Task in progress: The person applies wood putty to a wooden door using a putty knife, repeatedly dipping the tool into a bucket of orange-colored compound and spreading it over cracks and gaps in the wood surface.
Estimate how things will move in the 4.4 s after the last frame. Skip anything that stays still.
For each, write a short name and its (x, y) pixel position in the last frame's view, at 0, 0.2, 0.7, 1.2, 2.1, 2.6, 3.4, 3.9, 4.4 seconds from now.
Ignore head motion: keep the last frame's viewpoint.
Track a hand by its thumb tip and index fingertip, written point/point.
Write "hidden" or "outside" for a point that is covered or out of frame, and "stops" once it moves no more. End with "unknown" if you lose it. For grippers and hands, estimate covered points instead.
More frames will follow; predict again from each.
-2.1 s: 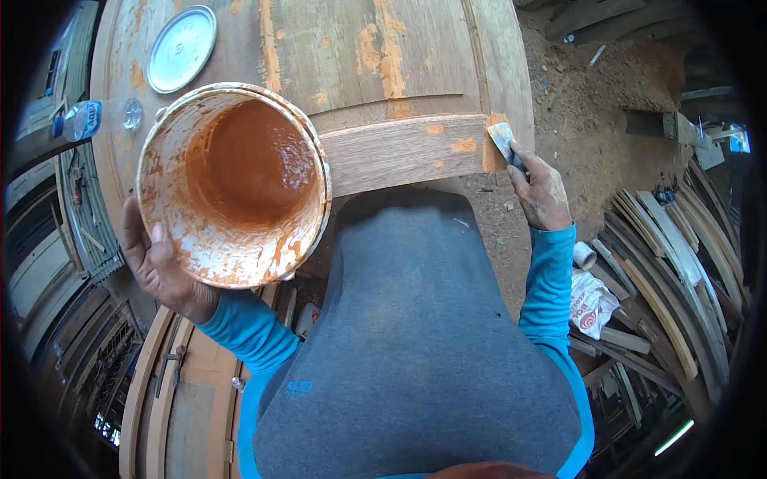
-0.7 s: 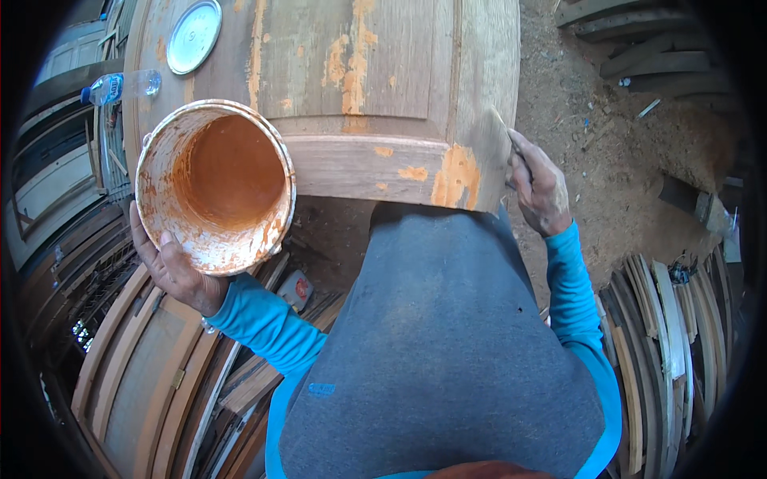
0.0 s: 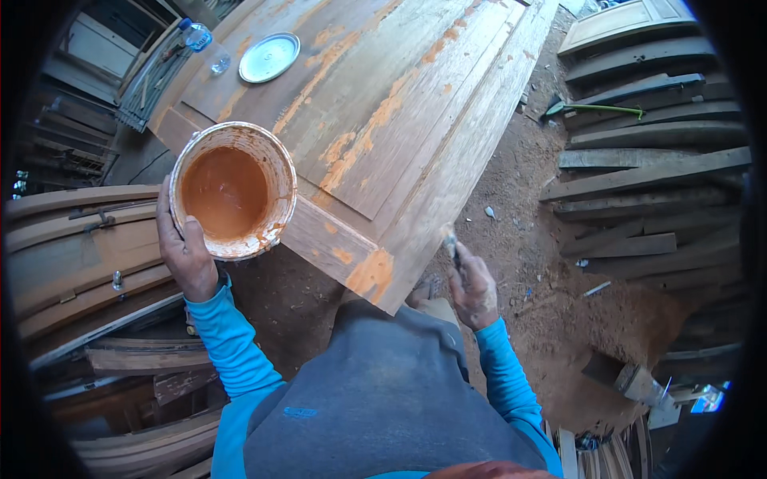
white bucket of orange putty: (232, 192) (240, 192) (261, 224) (264, 243) (256, 245) (241, 242) (258, 247) (255, 247) (247, 213)
metal putty knife: (452, 245) (448, 248) (433, 264) (295, 224) (295, 233) (392, 259) (389, 280) (401, 297) (434, 290)
left hand: (187, 219)/(169, 178) (201, 219)/(181, 181) (220, 255)/(195, 223) (260, 273)/(238, 242) (208, 242)/(189, 205) (173, 234)/(160, 209) (184, 228)/(169, 202) (183, 232)/(168, 203) (193, 227)/(176, 197)
right hand: (455, 272)/(459, 243) (459, 273)/(457, 245) (451, 285)/(443, 263) (314, 237)/(310, 229) (321, 242)/(318, 231) (411, 272)/(404, 260) (414, 299)/(403, 285) (423, 315)/(411, 299) (449, 315)/(444, 296)

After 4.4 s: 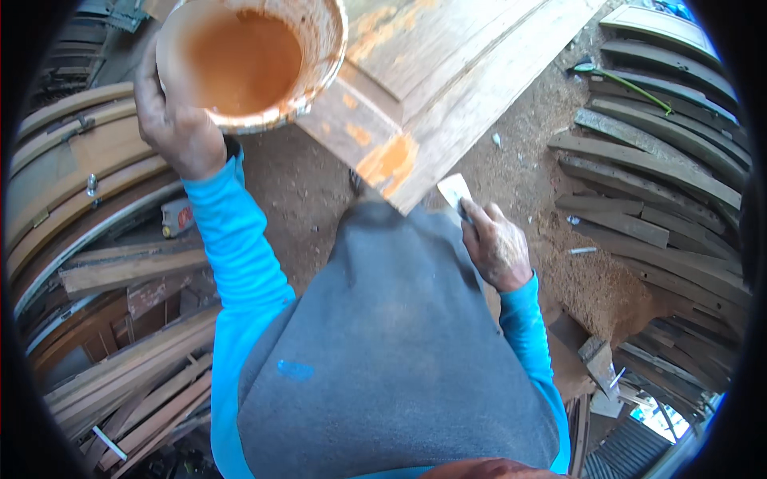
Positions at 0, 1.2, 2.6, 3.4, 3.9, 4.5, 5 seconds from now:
white bucket of orange putty: (254, 57) outside outside outside outside outside outside
metal putty knife: (458, 195) (582, 150) outside outside outside outside outside
left hand: (178, 73)/(163, 37) (222, 62)/(181, 30) outside outside outside outside (238, 7)/(224, 14)
right hand: (469, 227)/(467, 204) (586, 177)/(587, 151) outside outside outside outside outside

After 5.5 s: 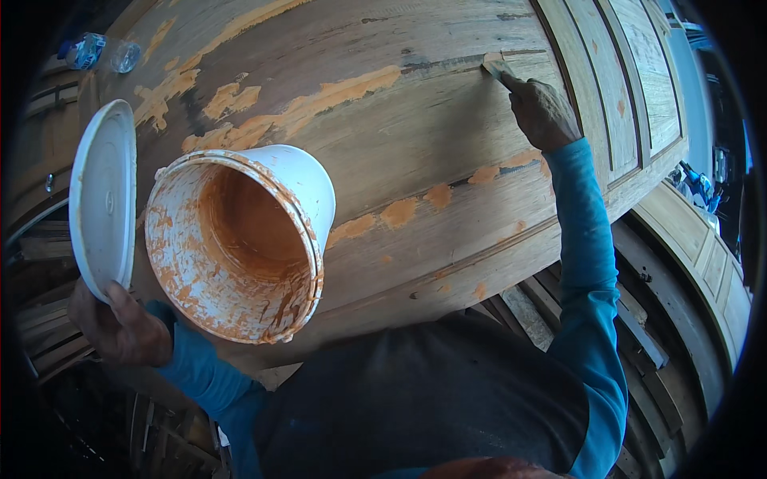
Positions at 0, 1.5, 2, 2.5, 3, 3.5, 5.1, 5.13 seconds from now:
metal putty knife: (501, 72) (505, 67) (456, 91) (424, 88) (452, 90) (411, 100) (453, 79) (459, 76)
round white bucket lid: (104, 201) (223, 256) (232, 250) (236, 244) (232, 245) (237, 240) (212, 251) (213, 252)
left hand: (108, 287)/(88, 274) (306, 343)/(304, 345) (162, 268)/(142, 215) (156, 262)/(142, 207) (153, 261)/(143, 208) (154, 259)/(145, 205) (146, 262)/(139, 213) (145, 262)/(138, 213)
right hand: (515, 95)/(504, 72) (502, 79)/(503, 64) (467, 110)/(462, 91) (432, 119)/(427, 95) (457, 104)/(455, 85) (417, 123)/(415, 102) (480, 94)/(458, 77) (488, 92)/(465, 75)

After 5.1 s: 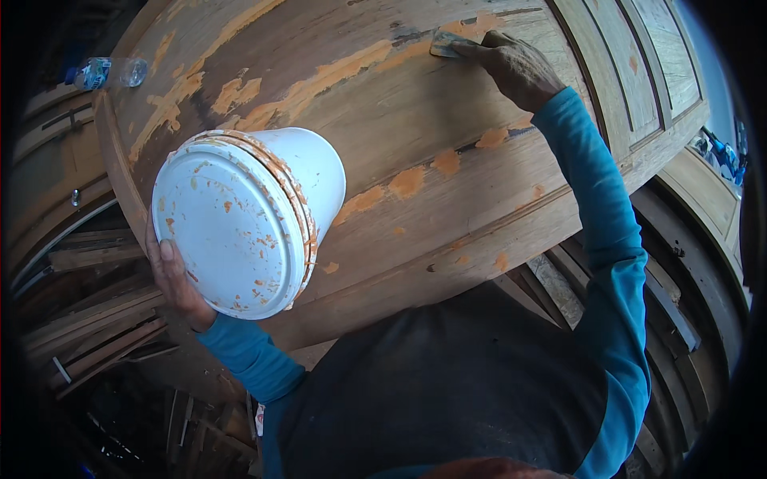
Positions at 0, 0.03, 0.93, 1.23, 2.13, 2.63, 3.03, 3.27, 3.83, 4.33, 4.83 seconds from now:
metal putty knife: (452, 47) (458, 44) (474, 62) (500, 47) (496, 49) (524, 36) (523, 45) (517, 43) (495, 102) (572, 243) (504, 275)
round white bucket lid: (224, 230) (224, 231) (224, 227) (231, 224) (240, 223) (240, 223) (241, 223) (242, 221) (241, 213) (172, 208) (179, 188)
left hand: (161, 243)/(156, 202) (161, 243)/(156, 202) (158, 244)/(159, 204) (160, 242)/(162, 205) (166, 243)/(163, 207) (164, 243)/(161, 205) (164, 243)/(161, 207) (160, 244)/(162, 203) (158, 235)/(156, 210) (149, 222)/(152, 196) (134, 177)/(139, 154)
right hand: (481, 59)/(456, 45) (489, 56)/(463, 42) (489, 68)/(488, 60) (507, 63)/(506, 52) (502, 68)/(501, 51) (536, 53)/(532, 39) (533, 55)/(528, 37) (520, 57)/(518, 46) (517, 125)/(504, 118) (559, 251)/(576, 229) (503, 285)/(509, 269)

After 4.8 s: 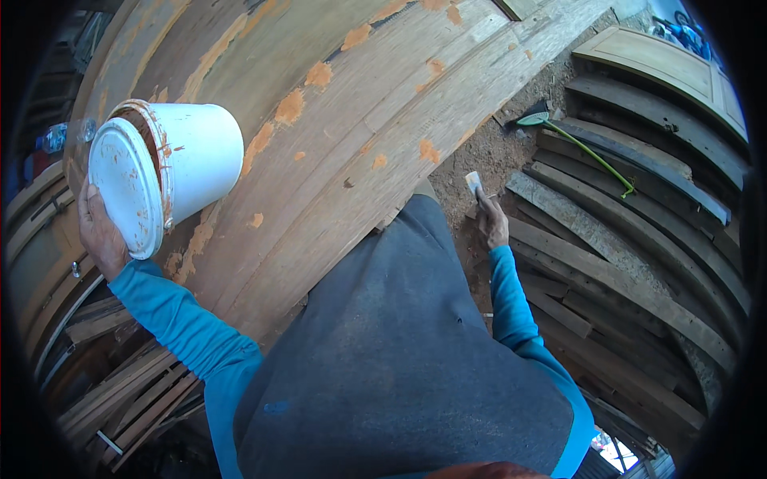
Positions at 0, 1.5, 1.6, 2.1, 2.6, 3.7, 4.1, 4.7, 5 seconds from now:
metal putty knife: (477, 188) (301, 9) outside outside outside outside outside (247, 29) (286, 64)
round white bucket lid: (125, 188) (149, 165) (147, 167) (142, 165) (139, 166) (140, 166) (144, 167) (140, 166) (148, 163)
left hand: (88, 184)/(92, 171) (97, 172)/(95, 157) (96, 173)/(95, 157) (97, 178)/(96, 159) (99, 179)/(95, 161) (101, 173)/(97, 159) (101, 174)/(98, 161) (101, 174)/(96, 166) (106, 177)/(107, 164)
right hand: (481, 199)/(478, 179) (321, 8)/(318, 8) outside outside (277, 4)/outside outside outside (267, 38)/(259, 27) (309, 70)/(295, 47)

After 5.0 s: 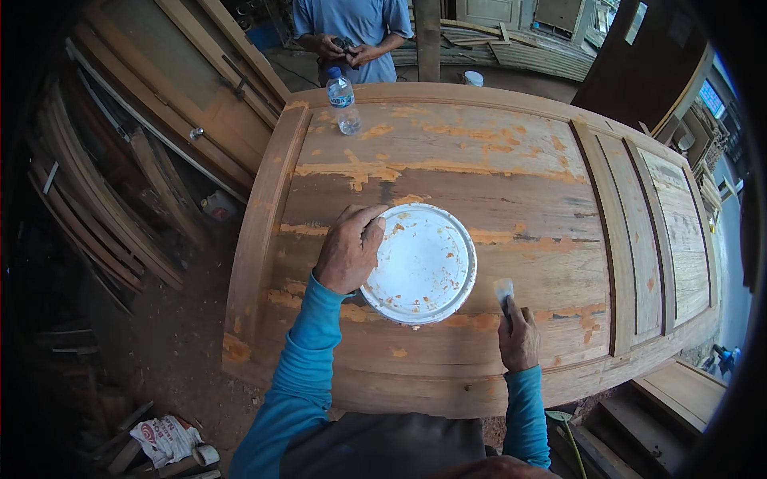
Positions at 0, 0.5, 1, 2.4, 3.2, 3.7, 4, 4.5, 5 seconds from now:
metal putty knife: (505, 298) (554, 340) (553, 360) (519, 269) hidden hidden (407, 292) (431, 272) (491, 290)
round white bucket lid: (415, 262) (410, 261) (393, 267) (431, 292) (312, 282) (350, 389) (355, 393) (321, 345) (379, 251)
left hand: (384, 222)/(383, 209) (378, 216)/(381, 208) (366, 214)/(368, 204) (394, 238)/(390, 228) (264, 259)/(277, 249) (322, 335)/(334, 332) (333, 346)/(353, 343) (284, 304)/(306, 294) (329, 214)/(342, 206)
right hand: (511, 315)/(517, 295) (544, 359)/(557, 343) (541, 371)/(556, 361) (488, 304)/(504, 282) (425, 269)/(422, 265) (407, 293)/(414, 290) (413, 287)/(426, 287) (456, 286)/(459, 288) (509, 308)/(498, 311)

